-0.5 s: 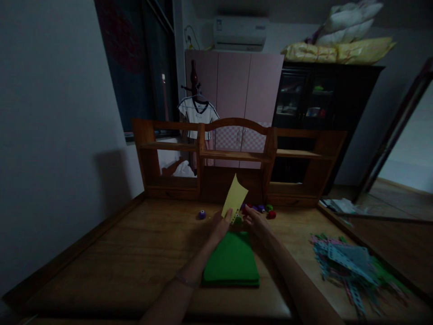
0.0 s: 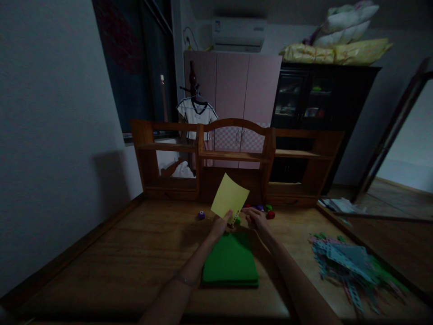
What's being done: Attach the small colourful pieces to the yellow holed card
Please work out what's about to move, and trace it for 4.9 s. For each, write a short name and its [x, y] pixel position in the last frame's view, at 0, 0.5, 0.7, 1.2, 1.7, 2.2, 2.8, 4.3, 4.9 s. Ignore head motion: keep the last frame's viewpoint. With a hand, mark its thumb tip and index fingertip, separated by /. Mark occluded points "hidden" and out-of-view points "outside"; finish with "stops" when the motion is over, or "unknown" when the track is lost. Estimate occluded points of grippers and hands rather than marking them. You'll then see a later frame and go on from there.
right hand: [247, 212]/[245, 213] [243, 214]/[243, 217] [243, 214]/[243, 216] [241, 217]/[240, 219] stops

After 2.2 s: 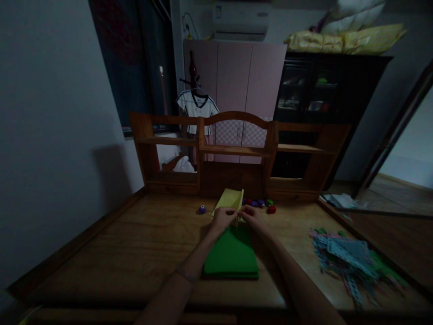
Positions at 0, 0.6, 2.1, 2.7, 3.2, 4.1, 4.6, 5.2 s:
left hand: [238, 212]/[238, 212] [238, 213]/[239, 212] [237, 212]/[238, 210] [237, 211]/[237, 209] [238, 212]/[239, 210] [236, 208]/[236, 207] [236, 209]/[234, 206] [227, 203]/[226, 199]
right hand: [241, 213]/[240, 214] [241, 213]/[240, 215] [240, 212]/[239, 214] [241, 211]/[239, 212] [241, 211]/[239, 212] [243, 209]/[241, 211] [243, 208]/[241, 209] [329, 241]/[330, 241]

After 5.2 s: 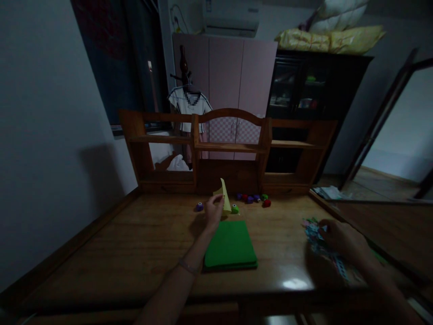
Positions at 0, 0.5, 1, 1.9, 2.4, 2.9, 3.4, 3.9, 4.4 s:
yellow holed paper card: [223, 197] [222, 196] [241, 187] [243, 185] [218, 177] [210, 179] [204, 182] [222, 181] [233, 185]
left hand: [224, 199]/[223, 195] [219, 196]/[218, 192] [241, 210]/[247, 204] [243, 206]/[243, 209] [224, 193]/[227, 200] [216, 194]/[222, 201] [212, 195]/[219, 201] [223, 196]/[232, 204] [229, 200]/[235, 213]
right hand: [320, 228]/[321, 229] [254, 203]/[255, 207] [248, 195]/[250, 208] [252, 199]/[255, 209] [260, 197]/[254, 193] [248, 201]/[247, 202] [245, 208]/[246, 202] [241, 215]/[243, 210] [249, 201]/[246, 202]

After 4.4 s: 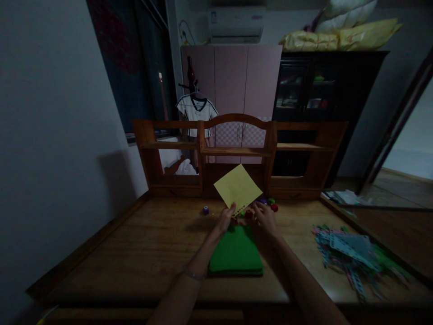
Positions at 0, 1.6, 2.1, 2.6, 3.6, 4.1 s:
yellow holed paper card: [238, 189] [205, 188] [202, 190] [205, 190] [213, 189] [227, 189]
small purple craft punch: hidden hidden hidden hidden [260, 199] [245, 207]
left hand: [234, 205]/[240, 218] [217, 201]/[219, 202] [213, 200]/[218, 204] unknown
right hand: [254, 205]/[251, 206] [276, 204]/[276, 200] [273, 205]/[273, 202] [252, 204]/[254, 200] [259, 198]/[259, 197] [246, 209]/[242, 205]

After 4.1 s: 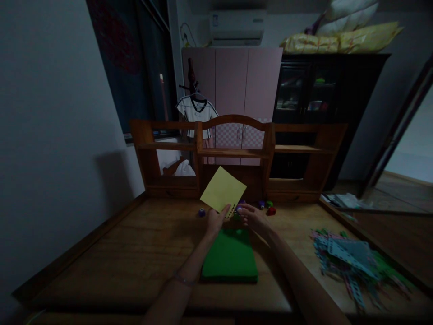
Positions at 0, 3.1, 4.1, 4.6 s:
yellow holed paper card: [223, 191] [239, 197] stops

